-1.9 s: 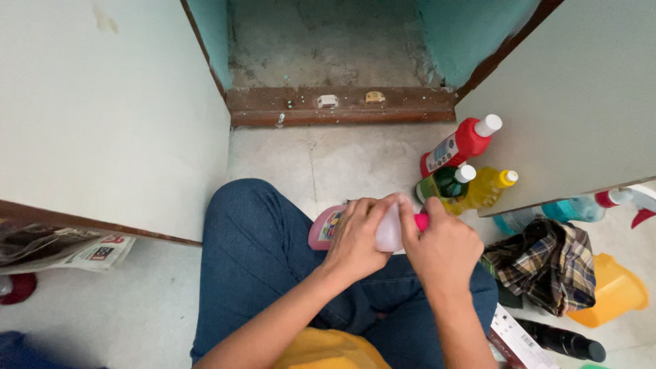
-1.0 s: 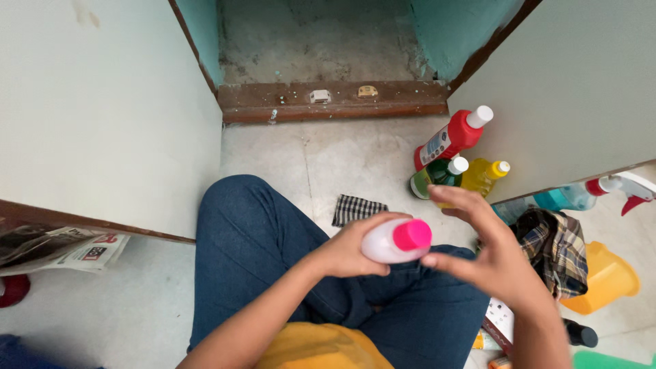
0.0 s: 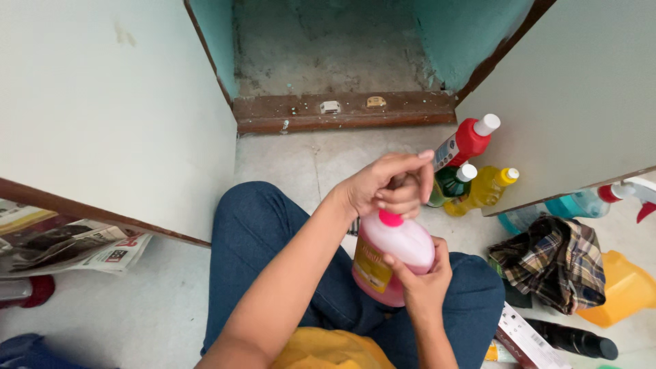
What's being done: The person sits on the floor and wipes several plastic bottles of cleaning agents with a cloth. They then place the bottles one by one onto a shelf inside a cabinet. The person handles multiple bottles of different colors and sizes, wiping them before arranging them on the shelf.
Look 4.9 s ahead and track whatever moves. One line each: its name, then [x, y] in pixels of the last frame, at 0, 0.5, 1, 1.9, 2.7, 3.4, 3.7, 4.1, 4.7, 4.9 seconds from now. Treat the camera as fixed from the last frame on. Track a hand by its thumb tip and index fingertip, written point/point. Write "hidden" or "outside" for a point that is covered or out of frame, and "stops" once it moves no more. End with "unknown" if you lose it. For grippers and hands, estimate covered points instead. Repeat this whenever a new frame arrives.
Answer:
pink cleaner bottle with pink cap: [393, 256] [412, 246] [417, 244] [439, 230] [432, 219] [425, 240] [412, 234] [375, 184] [380, 202] [383, 203]
small black-and-white checkered cloth: [354, 225] [354, 225] [354, 225] [377, 215] [425, 214] [399, 245] [344, 224] [326, 202] [338, 203] [352, 217]
left hand: [426, 152]/[419, 195] [453, 181]/[432, 200] [452, 168]/[426, 196] [360, 220]/[361, 206] [438, 264]/[444, 236] [399, 247]/[389, 215] [340, 204]/[337, 205] [318, 186]/[315, 182] [326, 174]/[327, 177] [347, 194]/[345, 189]
right hand: [387, 255]/[414, 241] [393, 247]/[428, 234] [398, 245]/[433, 231] [502, 236]/[466, 217] [486, 230]/[453, 213] [485, 239]/[445, 225] [459, 225]/[441, 216] [373, 194]/[393, 171] [366, 223]/[384, 207] [387, 229]/[404, 215]

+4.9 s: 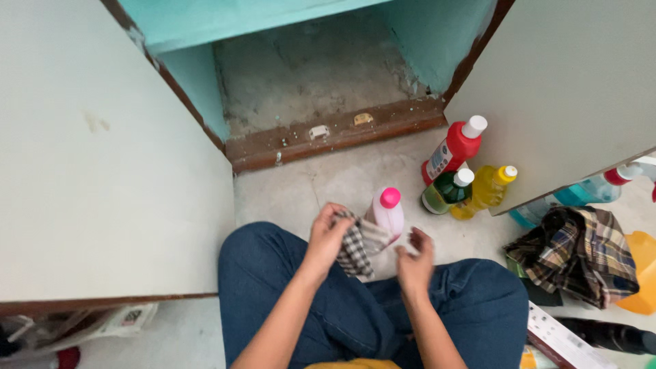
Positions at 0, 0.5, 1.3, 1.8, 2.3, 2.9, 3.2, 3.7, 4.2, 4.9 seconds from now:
pink cleaner bottle with pink cap: [385, 215] [385, 215] [385, 215] [390, 222] [377, 228] [381, 217] [381, 214] [370, 232] [366, 234] [385, 217]
small black-and-white checkered cloth: [359, 244] [402, 268] [438, 266] [457, 258] [447, 238] [412, 243] [400, 253] [461, 274] [406, 302] [406, 261]
left hand: [350, 219]/[348, 215] [395, 247]/[388, 236] [398, 247]/[388, 237] [404, 244]/[385, 236] [376, 220]/[376, 223] [356, 207]/[361, 231] [356, 213]/[370, 230] [339, 211]/[351, 227] [328, 209]/[350, 215] [365, 230]/[377, 226]
right hand: [399, 245]/[414, 228] [409, 261]/[412, 247] [440, 260]/[445, 254] [456, 251]/[466, 248] [450, 229]/[457, 217] [400, 272]/[404, 231] [377, 288]/[377, 246] [458, 286]/[474, 260] [403, 299]/[416, 283] [394, 291]/[396, 260]

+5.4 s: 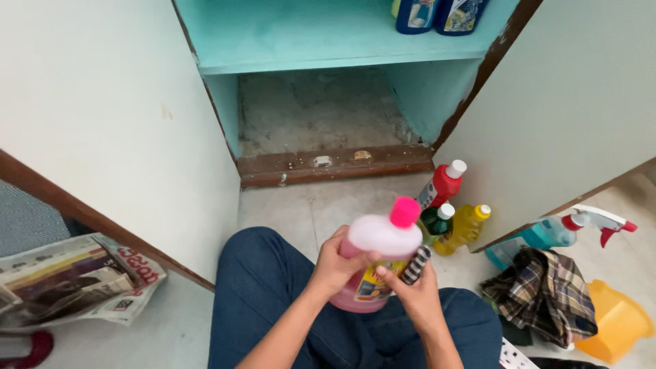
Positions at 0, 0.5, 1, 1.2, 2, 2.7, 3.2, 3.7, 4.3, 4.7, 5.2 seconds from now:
pink cleaner bottle with pink cap: [375, 258] [363, 257] [362, 260] [360, 261] [362, 213] [358, 223] [358, 224] [361, 218] [362, 237] [381, 224] [387, 234]
small black-and-white checkered cloth: [415, 265] [423, 260] [395, 231] [415, 244] [411, 277] [378, 261] [348, 275] [330, 215] [384, 176] [342, 250] [360, 199]
left hand: [375, 257]/[368, 245] [369, 247]/[356, 260] [371, 247]/[352, 267] [386, 270]/[357, 265] [371, 236]/[360, 234] [362, 240]/[350, 224] [346, 253]/[342, 248] [339, 218]/[329, 217] [394, 183]/[385, 169] [348, 224]/[357, 233] [363, 189]/[363, 194]
right hand: [382, 272]/[396, 249] [421, 257]/[432, 252] [392, 221]/[399, 221] [414, 210]/[412, 222] [429, 253]/[419, 248] [384, 243]/[392, 234] [369, 258]/[373, 253] [365, 230]/[363, 226] [404, 203]/[379, 219] [435, 218]/[406, 235] [436, 226]/[409, 226]

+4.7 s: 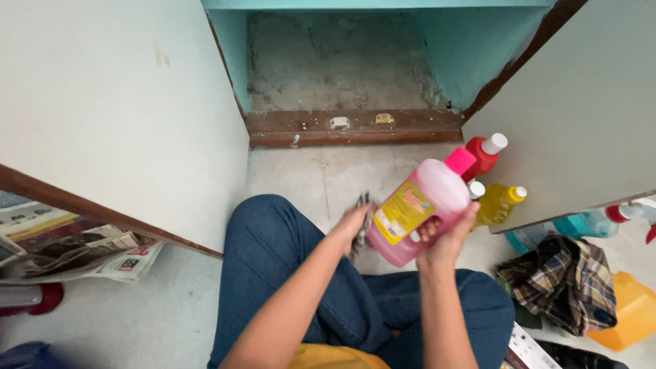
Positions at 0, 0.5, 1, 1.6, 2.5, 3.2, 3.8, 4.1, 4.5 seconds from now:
pink cleaner bottle with pink cap: [418, 210] [422, 221] [440, 220] [432, 208] outside outside outside outside outside
small black-and-white checkered cloth: [362, 225] [388, 174] [374, 231] stops
left hand: [372, 199]/[379, 210] [395, 165]/[392, 169] [470, 191]/[442, 171] [471, 147]/[445, 153] [449, 29]/outside outside outside outside outside
right hand: [478, 207]/[440, 222] [477, 215]/[443, 211] [470, 219]/[445, 227] [439, 210]/[431, 203] outside [370, 2]/outside outside outside outside

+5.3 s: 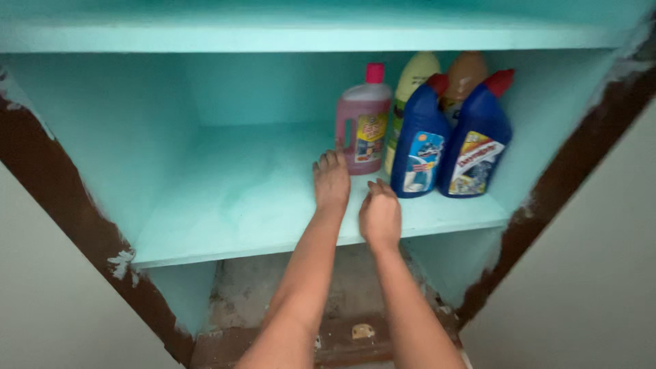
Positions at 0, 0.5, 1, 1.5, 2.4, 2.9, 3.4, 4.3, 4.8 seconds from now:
left hand: [340, 167]/[333, 142] [367, 228]/[351, 203] outside unknown
right hand: [372, 196]/[370, 183] [362, 277]/[377, 248] outside unknown

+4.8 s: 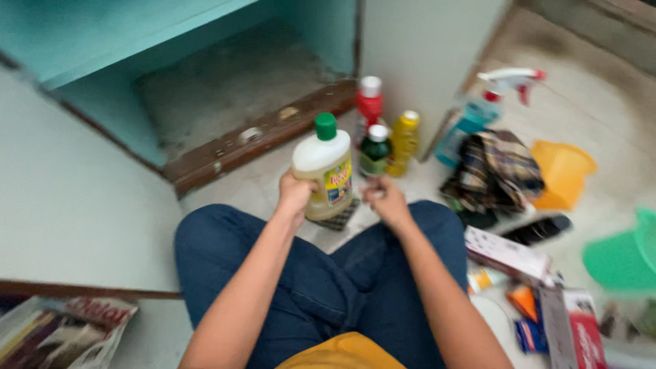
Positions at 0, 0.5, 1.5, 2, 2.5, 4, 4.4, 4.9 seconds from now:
small black-and-white checkered cloth: [340, 216] [332, 209] [343, 147] [353, 190] [367, 178] [356, 188] [324, 228] [330, 223]
pale yellow cleaner bottle with green cap: [324, 174] [305, 183] [329, 187] [324, 183] [326, 187] [325, 197] [326, 189] [319, 198]
left hand: [317, 187]/[316, 167] [292, 195]/[290, 175] [317, 194]/[317, 182] [328, 192]/[314, 161] [317, 175]/[304, 166] [307, 165]/[307, 176] [300, 158]/[316, 173] [292, 164]/[305, 190]
right hand: [362, 191]/[365, 178] [342, 214]/[338, 207] [352, 128]/[344, 135] [352, 184]/[351, 187] [364, 175]/[362, 174] [330, 184]/[335, 169] [320, 243]/[313, 214] [326, 238]/[322, 206]

